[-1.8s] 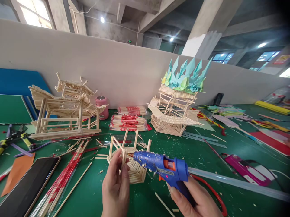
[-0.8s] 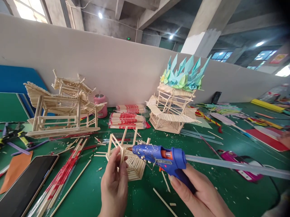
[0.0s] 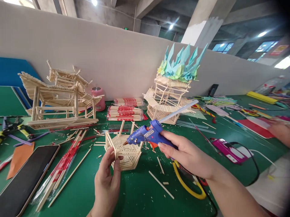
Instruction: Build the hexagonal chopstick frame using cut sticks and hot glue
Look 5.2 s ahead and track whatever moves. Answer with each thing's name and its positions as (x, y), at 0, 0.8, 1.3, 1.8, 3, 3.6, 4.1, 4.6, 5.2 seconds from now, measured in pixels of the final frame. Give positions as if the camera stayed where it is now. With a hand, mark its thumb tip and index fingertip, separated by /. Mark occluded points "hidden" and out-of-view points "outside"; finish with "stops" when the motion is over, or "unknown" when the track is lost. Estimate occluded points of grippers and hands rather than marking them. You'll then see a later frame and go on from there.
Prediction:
blue hot glue gun: (149, 134) (168, 149) (169, 145) (185, 137) (180, 140) stops
hexagonal chopstick frame: (125, 151) (125, 151) (124, 151) (124, 152) (124, 153) (123, 157) stops
left hand: (118, 160)/(113, 149) (117, 164)/(112, 154) (117, 166)/(112, 155) (114, 173)/(109, 159) (116, 166)/(117, 170) (107, 156)/(109, 151) (98, 160)/(99, 155) (96, 165)/(98, 167) (92, 162)/(96, 159)
right hand: (159, 143)/(150, 135) (181, 163)/(177, 166) (181, 158)/(182, 164) (186, 147)/(185, 147) (140, 156)/(137, 156) (130, 177)/(130, 180) (154, 171)/(148, 173) unknown

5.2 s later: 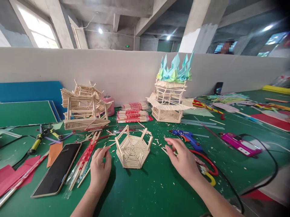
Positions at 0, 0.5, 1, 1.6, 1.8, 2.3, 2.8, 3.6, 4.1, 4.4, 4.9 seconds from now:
single wooden chopstick: (86, 174) (86, 174) (86, 174) (86, 174) (86, 174) (96, 157) (114, 167) (124, 169) (129, 163) (130, 160) (131, 155)
left hand: (108, 152)/(111, 150) (107, 154)/(111, 155) (109, 152)/(109, 150) (81, 148)/(80, 144) (89, 157)/(88, 159) (93, 161)/(91, 166) (114, 170)/(113, 169) (121, 170)/(123, 171) (126, 165)/(130, 164) (128, 163)/(130, 161) (127, 156)/(127, 156)
right hand: (168, 145)/(165, 141) (161, 136)/(155, 132) (156, 137)/(154, 133) (159, 136)/(159, 132) (159, 136)/(159, 132) (160, 136)/(160, 132) (169, 136)/(166, 132) (141, 157)/(139, 161) (155, 150)/(152, 151) (147, 157)/(146, 157) (148, 153)/(147, 154)

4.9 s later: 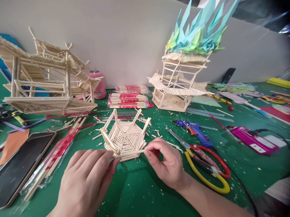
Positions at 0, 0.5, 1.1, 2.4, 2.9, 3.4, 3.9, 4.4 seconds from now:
hexagonal chopstick frame: (125, 139) (125, 139) (125, 138) (126, 137) (132, 133) (133, 134) (131, 135) (130, 136)
single wooden chopstick: (121, 155) (121, 153) (119, 153) (105, 148) (118, 129) (120, 126) (125, 127) (130, 128)
left hand: (114, 159)/(114, 157) (112, 161)/(111, 155) (112, 160)/(111, 155) (108, 146)/(111, 145) (117, 128)/(116, 128) (120, 125)/(117, 128) (124, 129)/(115, 133) (122, 130)/(113, 134)
right hand: (147, 151)/(146, 154) (146, 150)/(147, 152) (139, 153)/(135, 151) (136, 141)/(134, 145) (145, 128)/(141, 129) (145, 127)/(139, 127) (146, 127)/(140, 129) (146, 128)/(141, 132)

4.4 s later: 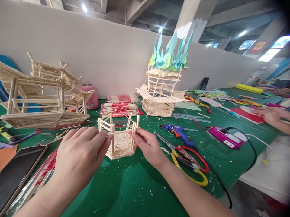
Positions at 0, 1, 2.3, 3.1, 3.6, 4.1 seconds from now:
hexagonal chopstick frame: (121, 142) (121, 143) (120, 144) (116, 147) stops
single wooden chopstick: (114, 133) (115, 133) (114, 135) hidden hidden (143, 186)
right hand: (133, 134)/(129, 138) (134, 132)/(131, 140) (133, 132)/(132, 143) (130, 154)/(125, 152) (194, 151)/(192, 147) (192, 165)/(185, 155)

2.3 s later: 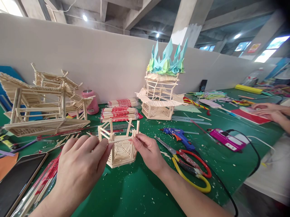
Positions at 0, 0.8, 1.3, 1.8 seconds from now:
single wooden chopstick: (114, 141) hidden hidden (144, 194)
right hand: (133, 137)/(132, 149) (130, 160)/(125, 158) (195, 155)/(193, 151) (194, 170)/(186, 159)

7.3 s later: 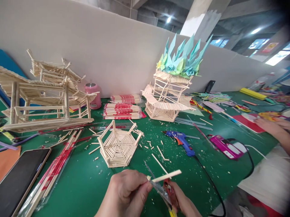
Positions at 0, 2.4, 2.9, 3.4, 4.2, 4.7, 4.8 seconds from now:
single wooden chopstick: (154, 180) (144, 166) (146, 172) (135, 192) (126, 189) (126, 195) (117, 190)
scissors with red and yellow handles: hidden (177, 187) (184, 171) stops
left hand: (147, 183)/(153, 193) (146, 169)/(146, 184) (146, 173)/(147, 186) (129, 193)/(130, 209) (119, 190)/(120, 203) (118, 193)/(118, 207) (114, 193)/(115, 205)

